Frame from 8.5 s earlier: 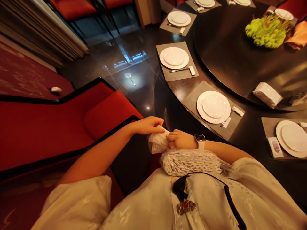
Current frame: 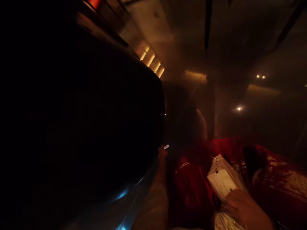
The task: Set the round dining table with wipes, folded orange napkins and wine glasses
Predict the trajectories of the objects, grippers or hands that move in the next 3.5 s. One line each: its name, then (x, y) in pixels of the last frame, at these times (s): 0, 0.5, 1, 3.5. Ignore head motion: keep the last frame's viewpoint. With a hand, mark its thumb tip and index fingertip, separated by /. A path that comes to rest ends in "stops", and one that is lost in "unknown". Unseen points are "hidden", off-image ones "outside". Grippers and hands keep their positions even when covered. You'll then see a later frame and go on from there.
clear plastic bag of wipes: (224, 180) (228, 178) (263, 229) hidden
plastic-wrapped bundle of white strips: (228, 222) outside hidden hidden
small narrow white sachet: (166, 147) (165, 146) (191, 130) hidden
left hand: (168, 149)/(167, 146) (165, 149)/(164, 146) (190, 131)/(190, 129) unknown
right hand: (227, 201)/(225, 211) (234, 203)/(229, 213) outside unknown

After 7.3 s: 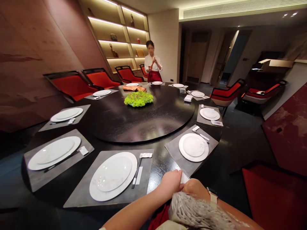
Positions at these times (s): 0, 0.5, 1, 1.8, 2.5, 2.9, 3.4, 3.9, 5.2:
clear plastic bag of wipes: (184, 180) (183, 186) (194, 190) (204, 195) (202, 203) (204, 203) (193, 213) outside outside
plastic-wrapped bundle of white strips: hidden (201, 215) (213, 226) outside outside outside outside outside outside
left hand: (182, 186)/(180, 177) (183, 182)/(182, 178) (195, 176)/(194, 179) (188, 169)/(188, 170) (186, 171)/(181, 161) (187, 170)/(183, 160) (194, 214)/(190, 220) outside (79, 202)/(81, 204)

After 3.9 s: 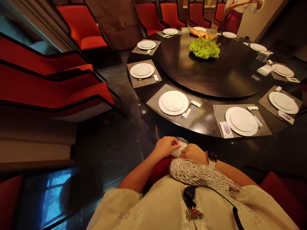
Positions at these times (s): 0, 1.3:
clear plastic bag of wipes: (179, 148) (140, 106)
plastic-wrapped bundle of white strips: (199, 175) (143, 123)
left hand: (179, 146)/(178, 146) (153, 106)/(153, 109)
right hand: (181, 160)/(184, 160) (139, 111)/(142, 114)

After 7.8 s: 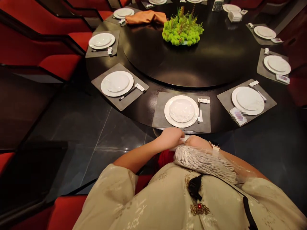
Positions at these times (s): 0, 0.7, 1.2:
clear plastic bag of wipes: (184, 140) (165, 137) (171, 137)
plastic-wrapped bundle of white strips: (205, 164) (191, 158) (194, 159)
left hand: (182, 141)/(182, 138) (161, 122)/(161, 123) (160, 122)/(158, 115)
right hand: (182, 150)/(187, 151) (171, 144)/(177, 147) (177, 144)/(182, 148)

